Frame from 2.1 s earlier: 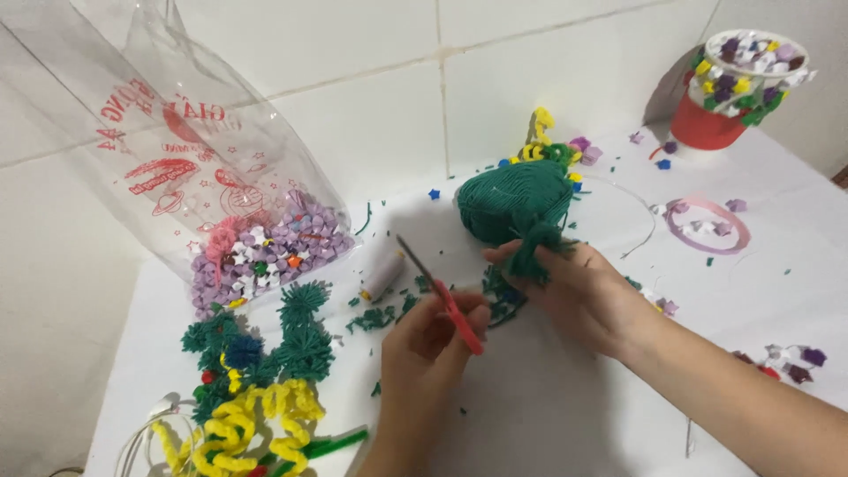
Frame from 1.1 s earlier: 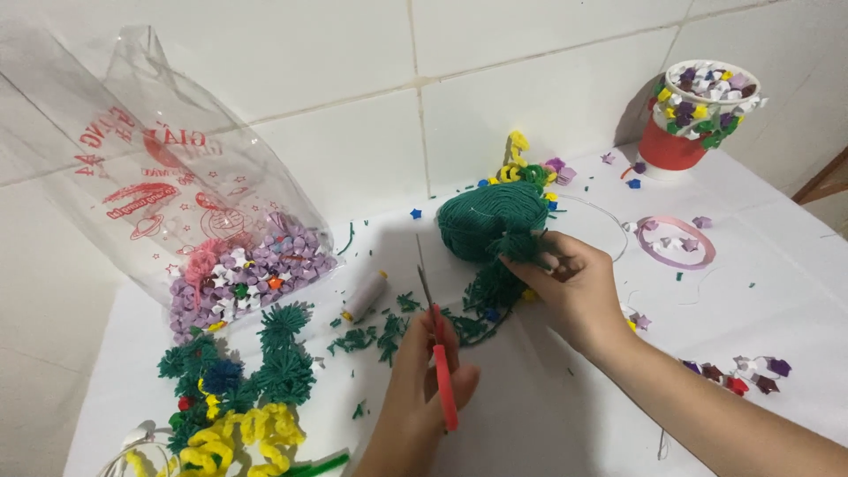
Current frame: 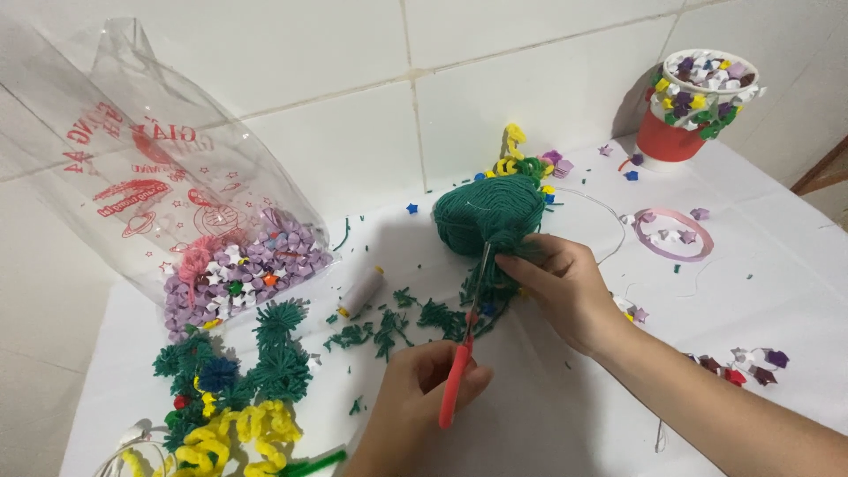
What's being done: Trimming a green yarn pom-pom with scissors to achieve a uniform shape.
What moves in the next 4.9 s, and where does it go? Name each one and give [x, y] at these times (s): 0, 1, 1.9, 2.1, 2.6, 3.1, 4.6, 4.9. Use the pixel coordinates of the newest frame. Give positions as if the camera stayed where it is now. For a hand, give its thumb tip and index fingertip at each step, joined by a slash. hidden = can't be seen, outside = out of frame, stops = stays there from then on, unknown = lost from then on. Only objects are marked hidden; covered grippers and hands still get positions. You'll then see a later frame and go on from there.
red-handled scissors: [470, 325] [453, 314] [474, 324] stops
left hand: [494, 369]/[475, 388] [482, 348]/[474, 370] [491, 361]/[477, 380] [489, 359]/[477, 381] [487, 358]/[483, 376] [491, 357]/[478, 385] [499, 362]/[475, 389] [496, 362]/[460, 392]
right hand: [500, 259]/[529, 271] [505, 255]/[508, 257] [506, 253]/[506, 241] [505, 259]/[509, 242] [508, 260]/[510, 239] [503, 261]/[502, 249] [500, 269]/[489, 260] [502, 272]/[489, 267]

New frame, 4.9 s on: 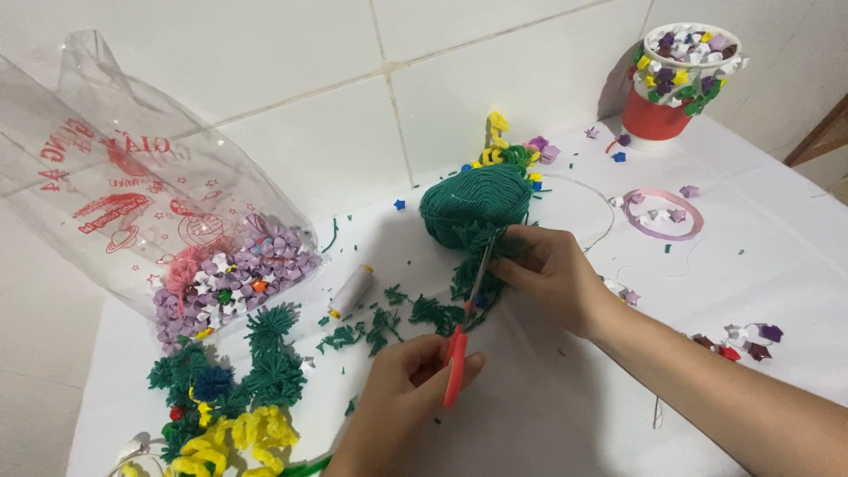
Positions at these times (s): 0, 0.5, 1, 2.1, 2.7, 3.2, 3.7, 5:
red-handled scissors: [466, 315] [463, 311] [433, 310] [420, 294] [414, 315] [455, 331] [449, 329] [447, 329]
green yarn pom-pom: [488, 246] [484, 249] [485, 251] [482, 256] [474, 257] [473, 254] [473, 252] [473, 244]
left hand: [485, 353]/[451, 385] [479, 350]/[469, 381] [466, 347]/[460, 333] [432, 322]/[415, 288] [451, 340]/[386, 288] [492, 362]/[460, 310] [473, 354]/[466, 320] [451, 361]/[460, 332]
right hand: [488, 263]/[475, 258] [482, 265]/[473, 260] [488, 259]/[488, 257] [483, 263]/[482, 262] [474, 272]/[467, 261] [479, 267]/[471, 249] [477, 269]/[465, 248] [488, 262]/[481, 234]

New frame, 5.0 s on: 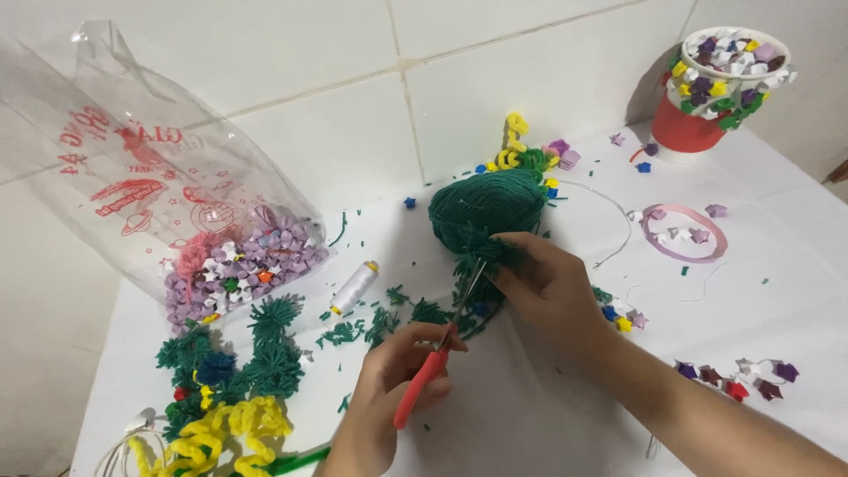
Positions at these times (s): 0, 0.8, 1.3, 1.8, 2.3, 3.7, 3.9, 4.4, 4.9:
red-handled scissors: [447, 338] [450, 335] [452, 334] [453, 334] [453, 333] [463, 333] [462, 332] [464, 331] [469, 338]
left hand: [447, 372]/[459, 340] [456, 368]/[463, 333] [458, 371]/[462, 332] [459, 367]/[464, 331] [464, 374]/[463, 330] [482, 370]/[481, 331] [482, 370]/[480, 329] [481, 367]/[483, 330] [487, 380]/[485, 347]
right hand: [494, 272]/[489, 242] [487, 274]/[477, 249] [485, 273]/[475, 258] [482, 280]/[472, 263] [485, 278]/[473, 256] [488, 272]/[479, 248] stops

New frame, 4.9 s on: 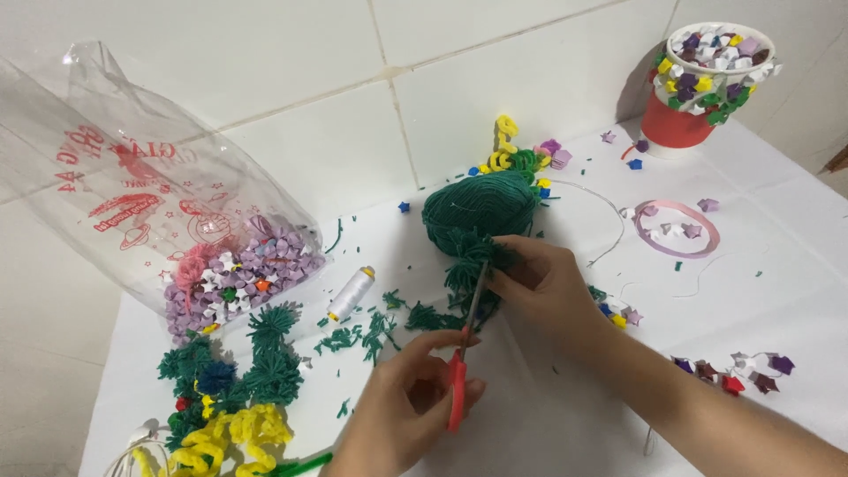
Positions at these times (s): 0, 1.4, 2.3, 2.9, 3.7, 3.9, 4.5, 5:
red-handled scissors: [465, 339] [462, 343] [459, 342] [460, 333] [450, 343] [452, 339] [467, 345] [441, 348]
left hand: [483, 380]/[481, 348] [486, 386]/[463, 351] [481, 377]/[463, 345] [477, 374]/[466, 341] [460, 374]/[455, 332] [458, 371]/[454, 326] [487, 394]/[477, 346] [459, 401]/[452, 336]
right hand: [482, 272]/[470, 251] [482, 273]/[469, 254] [478, 275]/[463, 256] [479, 275]/[464, 260] [496, 265]/[488, 235] stops

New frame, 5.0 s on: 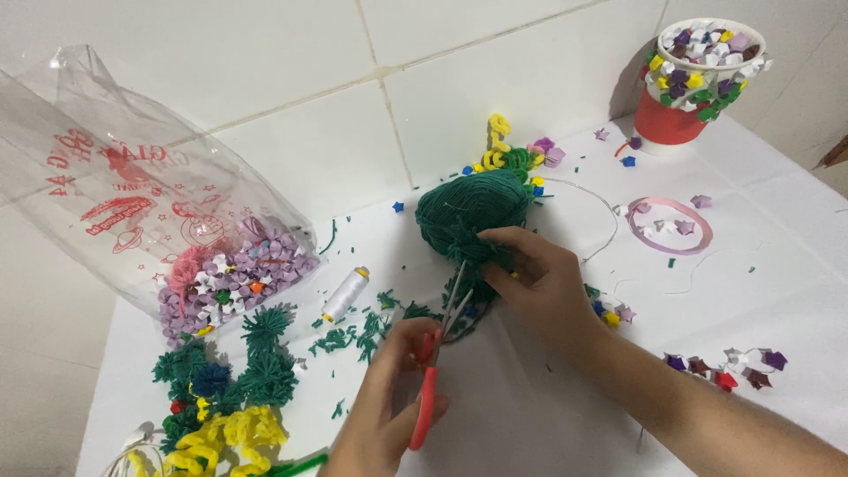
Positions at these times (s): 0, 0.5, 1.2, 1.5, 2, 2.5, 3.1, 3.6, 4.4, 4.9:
red-handled scissors: [436, 347] [433, 344] [434, 343] [435, 341] [433, 340] [431, 336] [437, 333] stops
green yarn pom-pom: [472, 252] [469, 254] [466, 262] [465, 263] [465, 265] [464, 268] stops
left hand: [453, 400]/[447, 335] [439, 388]/[443, 335] [441, 385]/[447, 331] [440, 380]/[444, 328] [439, 379]/[443, 327] [425, 364]/[440, 326] [440, 367]/[447, 330] [442, 371]/[447, 329] [433, 368]/[448, 328] [446, 372]/[454, 334]
right hand: [487, 269]/[476, 236] [487, 273]/[476, 240] [480, 278]/[468, 249] [474, 281]/[460, 254] [468, 283]/[453, 271] [465, 286]/[453, 277] [469, 288]/[451, 275] [471, 291]/[453, 269] stops

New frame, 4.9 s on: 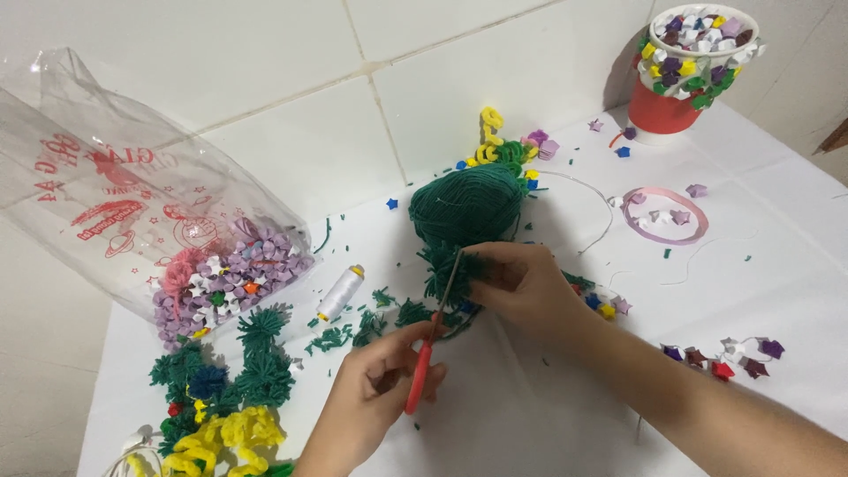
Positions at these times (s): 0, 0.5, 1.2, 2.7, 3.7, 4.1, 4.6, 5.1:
red-handled scissors: [433, 327] [406, 339] [426, 335] [427, 337] [437, 327] [410, 345] [413, 345] [418, 349]
green yarn pom-pom: [449, 266] [461, 259] [461, 262] [450, 272] [450, 275] [453, 267] [455, 268] [448, 285]
left hand: [440, 369]/[448, 330] [427, 375]/[436, 327] [435, 377]/[440, 334] [443, 374]/[442, 330] [453, 370]/[455, 321] [441, 390]/[441, 318] [441, 387]/[439, 328] [457, 393]/[426, 292]
right hand: [461, 288]/[446, 264] [474, 268]/[465, 234] [476, 279]/[458, 248] [464, 291]/[444, 270] [462, 294]/[442, 270] [465, 285]/[455, 254] [458, 282]/[448, 267] [454, 304]/[434, 283]

